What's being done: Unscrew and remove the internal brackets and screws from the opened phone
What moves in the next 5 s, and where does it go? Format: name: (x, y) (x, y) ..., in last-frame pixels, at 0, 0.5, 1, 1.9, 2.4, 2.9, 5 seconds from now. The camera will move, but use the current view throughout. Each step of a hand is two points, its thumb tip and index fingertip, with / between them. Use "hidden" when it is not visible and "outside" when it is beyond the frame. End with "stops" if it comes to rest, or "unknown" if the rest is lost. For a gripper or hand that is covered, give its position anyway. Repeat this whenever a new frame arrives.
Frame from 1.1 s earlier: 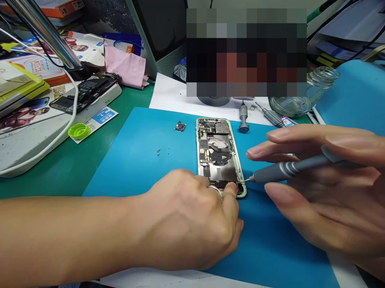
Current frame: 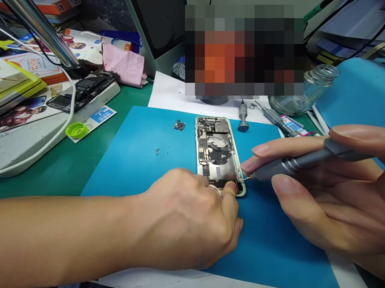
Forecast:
grey precision screwdriver with knurled grip: (289, 165) (288, 162) (283, 154) (290, 165) (291, 161) (301, 173) (303, 163)
left hand: (241, 216)/(236, 185) (242, 213)/(235, 186) (242, 212)/(234, 186) (243, 219)/(235, 188) (250, 213)/(239, 186) (246, 211)/(237, 187) (245, 221)/(241, 188)

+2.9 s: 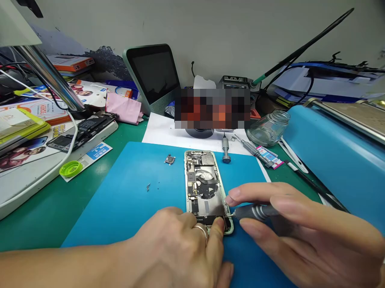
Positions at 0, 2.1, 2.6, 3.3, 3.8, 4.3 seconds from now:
grey precision screwdriver with knurled grip: (259, 212) (257, 204) (264, 199) (264, 181) stops
left hand: (228, 251)/(222, 222) (228, 262)/(225, 223) (224, 240)/(222, 212) (222, 219)/(221, 220) (218, 212)/(221, 222) (218, 213)/(222, 224)
right hand: (243, 225)/(268, 197) (253, 206)/(267, 176) (252, 204)/(281, 173) (256, 186)/(284, 151) (253, 184)/(284, 152) (251, 189)/(282, 156)

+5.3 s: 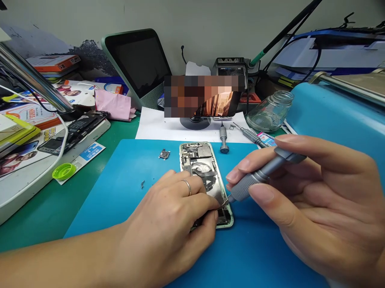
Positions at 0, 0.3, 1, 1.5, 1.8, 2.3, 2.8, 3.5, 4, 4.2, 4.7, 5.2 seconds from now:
right hand: (247, 182)/(278, 138) (246, 183)/(278, 141) (249, 184)/(282, 140) (249, 186)/(283, 142) (250, 187)/(290, 144) (247, 184)/(278, 141) (247, 183)/(279, 141) (248, 185)/(284, 142) (247, 186)/(280, 143) (247, 186)/(277, 142) (252, 189)/(284, 139) (251, 188)/(279, 139)

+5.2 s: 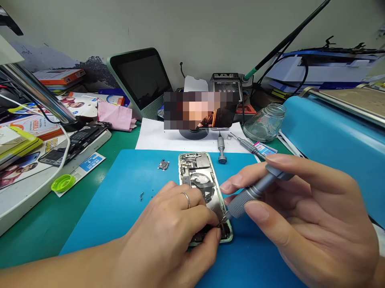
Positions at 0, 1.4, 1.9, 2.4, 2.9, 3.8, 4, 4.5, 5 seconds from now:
grey precision screwdriver with knurled grip: (254, 192) (252, 193) (251, 192) (252, 192) (251, 193) (251, 193) (251, 193) (253, 193) (259, 208)
left hand: (212, 221)/(218, 234) (212, 224)/(216, 236) (211, 222)/(215, 235) (213, 223)/(217, 235) (212, 224)/(217, 233) (214, 223)/(218, 233) (214, 222)/(218, 232) (215, 222)/(215, 228) (215, 230)/(213, 235)
right hand: (247, 201)/(267, 159) (243, 199)/(261, 161) (243, 199)/(261, 159) (244, 198)/(264, 162) (242, 198)/(262, 163) (240, 198)/(260, 158) (240, 198)/(258, 159) (244, 196)/(263, 158) unknown

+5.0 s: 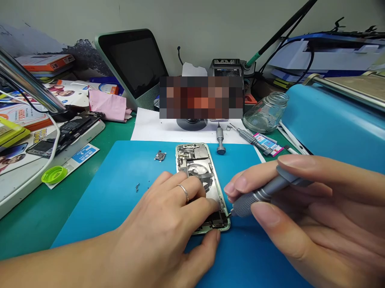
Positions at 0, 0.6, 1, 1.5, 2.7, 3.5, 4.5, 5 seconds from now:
grey precision screwdriver with knurled grip: (262, 195) (254, 191) (217, 186) (214, 190) (221, 224) hidden (209, 207) (205, 206)
left hand: (213, 219)/(211, 224) (221, 263)/(224, 247) (227, 263)/(220, 217) (240, 264)/(218, 215) (247, 285)/(196, 264) (242, 285)/(204, 249) (220, 241)/(196, 255) (241, 267)/(202, 248)

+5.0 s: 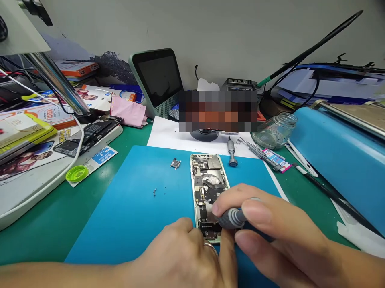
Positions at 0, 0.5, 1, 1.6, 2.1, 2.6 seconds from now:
left hand: (256, 282)/(217, 259) (244, 277)/(224, 258) (243, 275)/(218, 262) (241, 277)/(222, 258) (243, 274)/(223, 253) (245, 276)/(225, 246)
right hand: (236, 232)/(232, 204) (233, 231)/(229, 204) (239, 225)/(234, 196) unknown

